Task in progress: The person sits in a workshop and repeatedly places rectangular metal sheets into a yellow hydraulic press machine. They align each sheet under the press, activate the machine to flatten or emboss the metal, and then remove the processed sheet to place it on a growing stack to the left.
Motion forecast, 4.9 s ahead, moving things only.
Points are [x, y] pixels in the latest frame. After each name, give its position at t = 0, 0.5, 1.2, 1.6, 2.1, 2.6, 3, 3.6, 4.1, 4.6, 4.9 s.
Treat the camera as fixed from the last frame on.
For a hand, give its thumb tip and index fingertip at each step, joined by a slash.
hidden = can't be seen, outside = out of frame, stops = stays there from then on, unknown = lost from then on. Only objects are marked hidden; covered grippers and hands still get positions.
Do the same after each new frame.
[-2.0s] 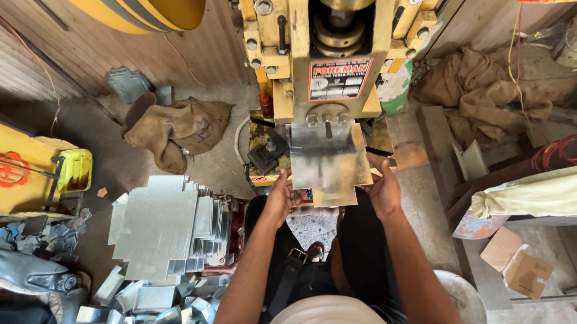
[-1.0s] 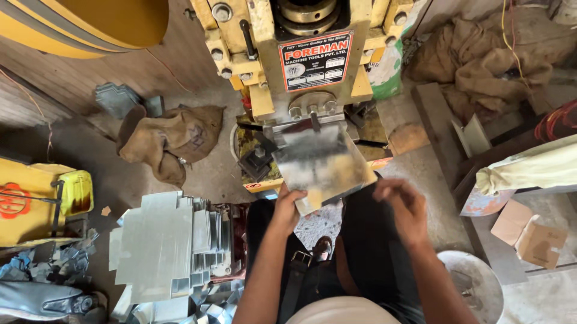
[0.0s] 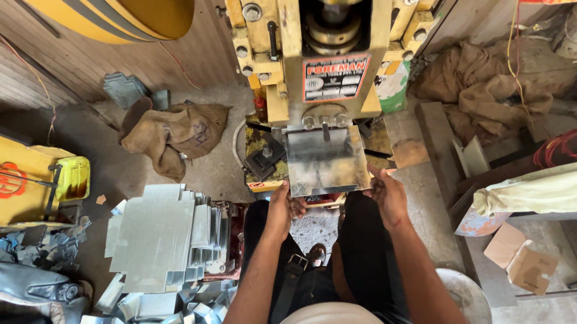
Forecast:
notched galvanized metal sheet: [326, 162] [326, 155] [325, 157] [322, 154] [326, 145] [334, 188] [323, 148] [325, 139] [332, 135] [291, 185] [165, 302]
left hand: [284, 181]/[298, 188] [282, 174]/[308, 180] [297, 184]/[298, 176] [303, 198]/[310, 196] [325, 151]/[330, 165] [290, 176]/[309, 182] [303, 171]/[284, 154] [300, 161]/[285, 152] [309, 170]/[289, 141] [298, 236]/[296, 228] [249, 217]/[246, 216]
right hand: [384, 171]/[367, 167] [359, 149]/[353, 150] [334, 181]/[328, 186] [331, 178]/[329, 181] [342, 187]/[339, 185] [382, 169]/[354, 154] [339, 168]/[361, 138] [345, 159]/[364, 137] [351, 156]/[365, 134] [328, 190]/[330, 178] [253, 240]/[242, 230]

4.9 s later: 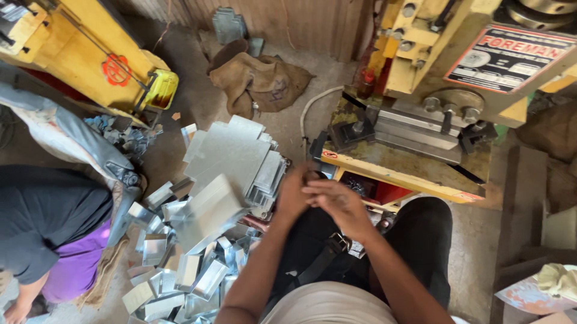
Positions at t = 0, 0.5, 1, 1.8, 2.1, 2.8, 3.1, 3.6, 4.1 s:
notched galvanized metal sheet: [209, 214] [146, 280] hidden hidden hidden hidden hidden hidden hidden
notched galvanized metal sheet: [225, 162] [216, 156] [236, 146] [414, 173] [418, 164] [434, 147] [441, 161] [409, 169] [411, 159]
left hand: [311, 176]/[307, 174] [200, 136]/[167, 127] [238, 151]/[227, 157] [366, 177]/[370, 171] [367, 169]/[372, 162] [359, 149]/[374, 152] [364, 160]/[390, 164] [370, 174]/[371, 176] [368, 167]/[369, 167]
right hand: [323, 195]/[313, 182] [363, 201]/[354, 196] [373, 207]/[367, 201] [440, 201]/[438, 189] [450, 190]/[459, 177] [493, 172]/[464, 160] [461, 191]/[455, 177] [449, 206]/[458, 196] [439, 194]/[446, 186]

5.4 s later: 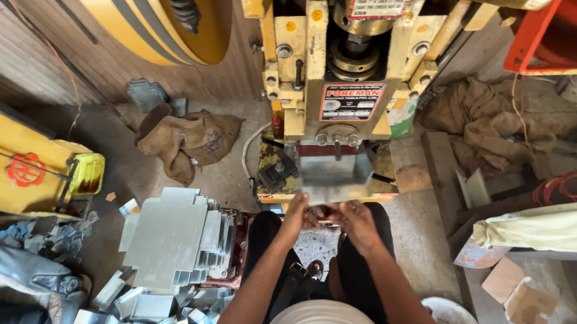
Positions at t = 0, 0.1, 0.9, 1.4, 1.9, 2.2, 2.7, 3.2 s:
notched galvanized metal sheet: [334, 175] [328, 176] [334, 165] [345, 205] [333, 172] [331, 162] [334, 159] [334, 173]
left hand: [304, 196]/[305, 190] [303, 195]/[302, 186] [333, 197]/[334, 196] [317, 202]/[328, 207] [307, 191]/[295, 174] [305, 186]/[295, 171] [306, 182]/[288, 180] [314, 206]/[299, 183]
right hand: [341, 204]/[338, 200] [337, 204]/[332, 204] [359, 200]/[349, 204] [394, 185]/[362, 181] [347, 187]/[366, 171] [349, 185]/[367, 166] [348, 183]/[373, 163] [366, 183]/[367, 177]

